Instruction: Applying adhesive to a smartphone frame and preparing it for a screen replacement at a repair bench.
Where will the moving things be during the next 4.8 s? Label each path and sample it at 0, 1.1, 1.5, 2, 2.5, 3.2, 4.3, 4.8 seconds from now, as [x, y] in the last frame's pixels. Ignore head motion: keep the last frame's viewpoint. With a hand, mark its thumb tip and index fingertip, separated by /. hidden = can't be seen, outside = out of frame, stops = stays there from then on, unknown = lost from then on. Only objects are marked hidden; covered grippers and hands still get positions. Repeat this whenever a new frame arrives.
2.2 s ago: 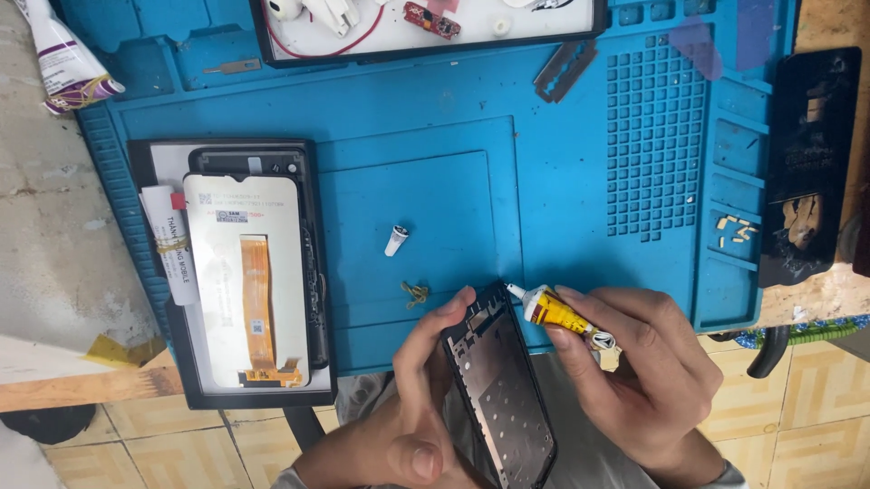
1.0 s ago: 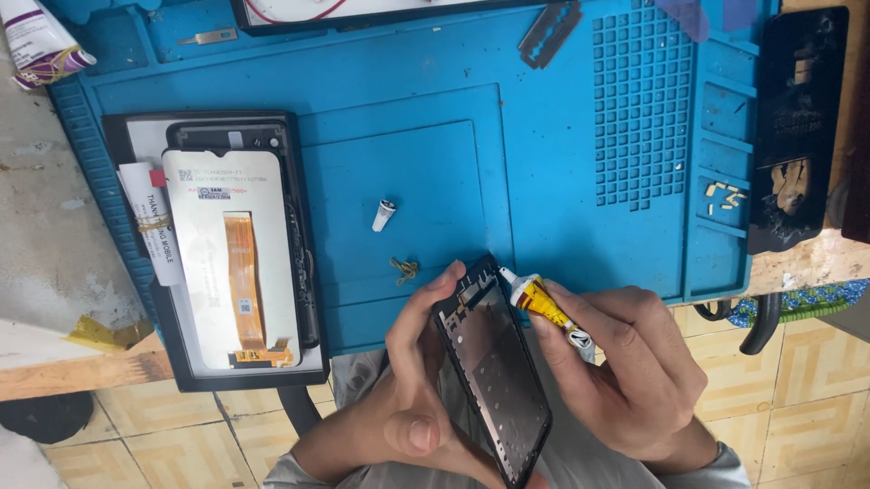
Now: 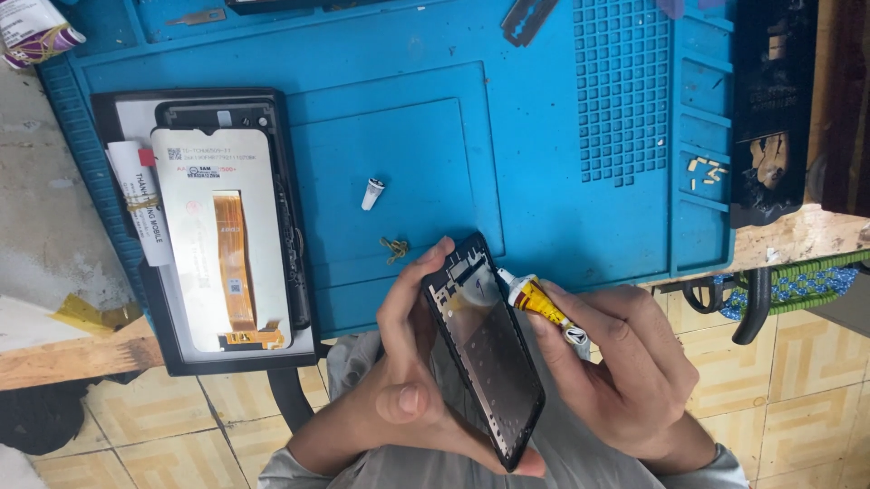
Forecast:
black smartphone frame: [484, 350] [493, 367] [494, 358] [506, 382] [500, 367] [506, 374] outside [477, 437]
yellow glue tube: [542, 304] [560, 344] [570, 363] [582, 389] [588, 406] [589, 418] [671, 479] [588, 480]
left hand: [535, 482]/[416, 396] [549, 487]/[424, 420] [505, 400]/[435, 326] [561, 488]/[442, 437] [510, 439]/[442, 341] [558, 478]/[458, 441] outside outside/[471, 245]
right hand: [533, 313]/[555, 288] [553, 356]/[574, 328] [560, 372]/[584, 346] [572, 398]/[594, 374] [576, 414]/[601, 394] [579, 427]/[601, 403] outside/[632, 448] [620, 477]/[560, 454]

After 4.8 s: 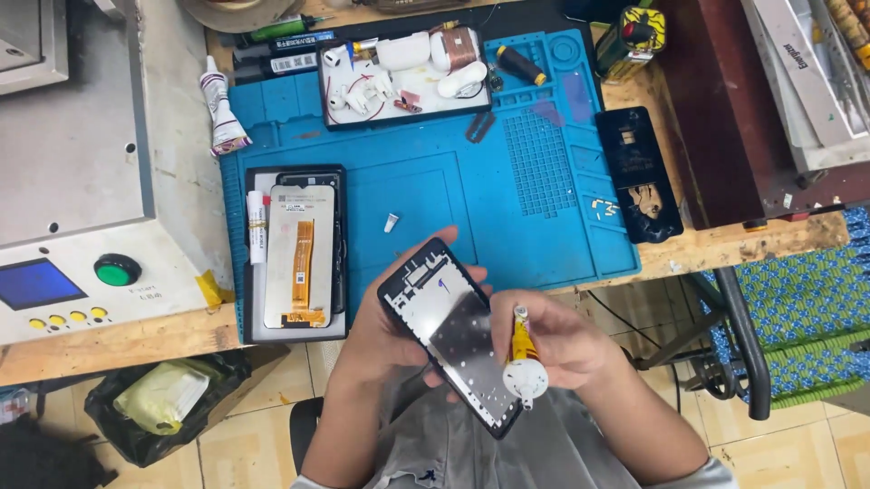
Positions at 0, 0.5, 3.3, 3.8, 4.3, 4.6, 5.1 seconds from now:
black smartphone frame: [453, 337] [453, 306] hidden [436, 310] [459, 263] [469, 250] [469, 250]
yellow glue tube: [523, 361] [579, 263] [553, 280] [581, 285] [644, 293] [693, 300] [583, 231]
small white glue cap: [391, 221] [391, 221] [391, 221] [391, 221] [391, 221] [391, 221] [441, 256]
left hand: [436, 359]/[449, 232] [465, 350]/[405, 258] unknown
right hand: [539, 348]/[507, 352] [576, 267]/[582, 249] [547, 286]/[556, 265] [581, 284]/[586, 273] [774, 326]/[763, 324] [709, 300]/[682, 286] [610, 222]/[564, 221]

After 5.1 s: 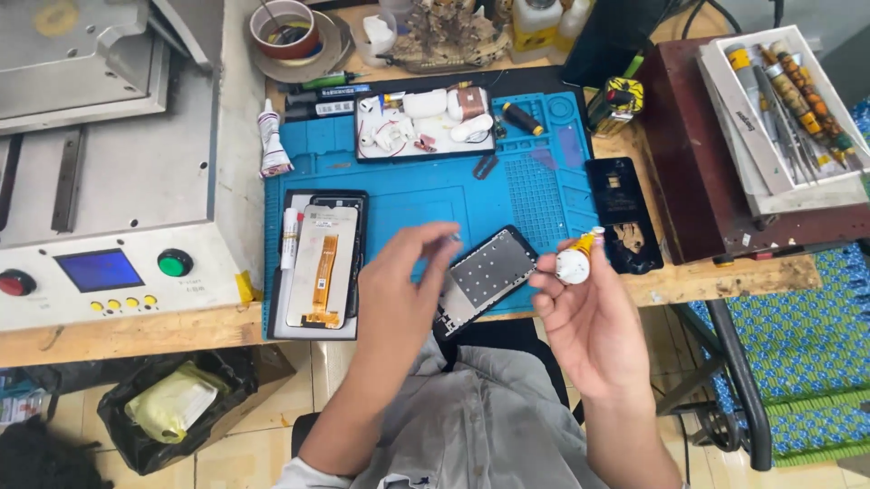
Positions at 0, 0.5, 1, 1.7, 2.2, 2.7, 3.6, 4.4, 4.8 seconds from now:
yellow glue tube: [578, 258] [582, 284] [573, 284] [572, 288] [572, 287] [571, 287] [585, 290] [544, 74] [524, 76]
small white glue cap: [448, 278] [529, 325] [531, 326] [530, 331] [528, 331] [528, 334] [526, 330] [540, 157] [545, 86]
left hand: [462, 252]/[458, 237] [534, 327]/[531, 302] [531, 332]/[530, 300] [531, 333]/[530, 303] [532, 333]/[530, 301] [530, 334]/[529, 303] [527, 327]/[528, 300] [513, 321]/[453, 212] [465, 328]/[468, 232]
right hand: [599, 251]/[562, 249] [599, 276]/[562, 272] [593, 278]/[555, 275] [591, 281]/[553, 275] [590, 280]/[554, 273] [590, 282]/[553, 274] [600, 290]/[569, 278] [533, 96]/[565, 82] [543, 100]/[575, 86]

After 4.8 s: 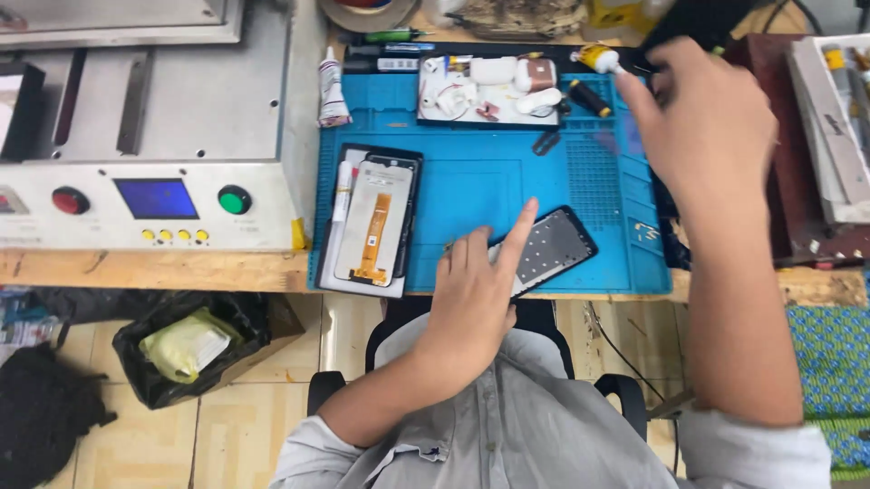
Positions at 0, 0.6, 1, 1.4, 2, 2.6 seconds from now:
black smartphone frame: [536, 255] [541, 256] [533, 257] [499, 241] [516, 229] [517, 224]
left hand: [505, 307]/[530, 210] [532, 310]/[474, 191] [530, 287]/[480, 202] [442, 226]/[500, 207] [450, 175]/[479, 152] [464, 187]/[486, 163]
right hand: [623, 84]/[657, 75] [598, 297]/[560, 265] [614, 253]/[538, 231] [561, 198]/[490, 221] [393, 197]/[386, 150] [391, 210]/[387, 156]

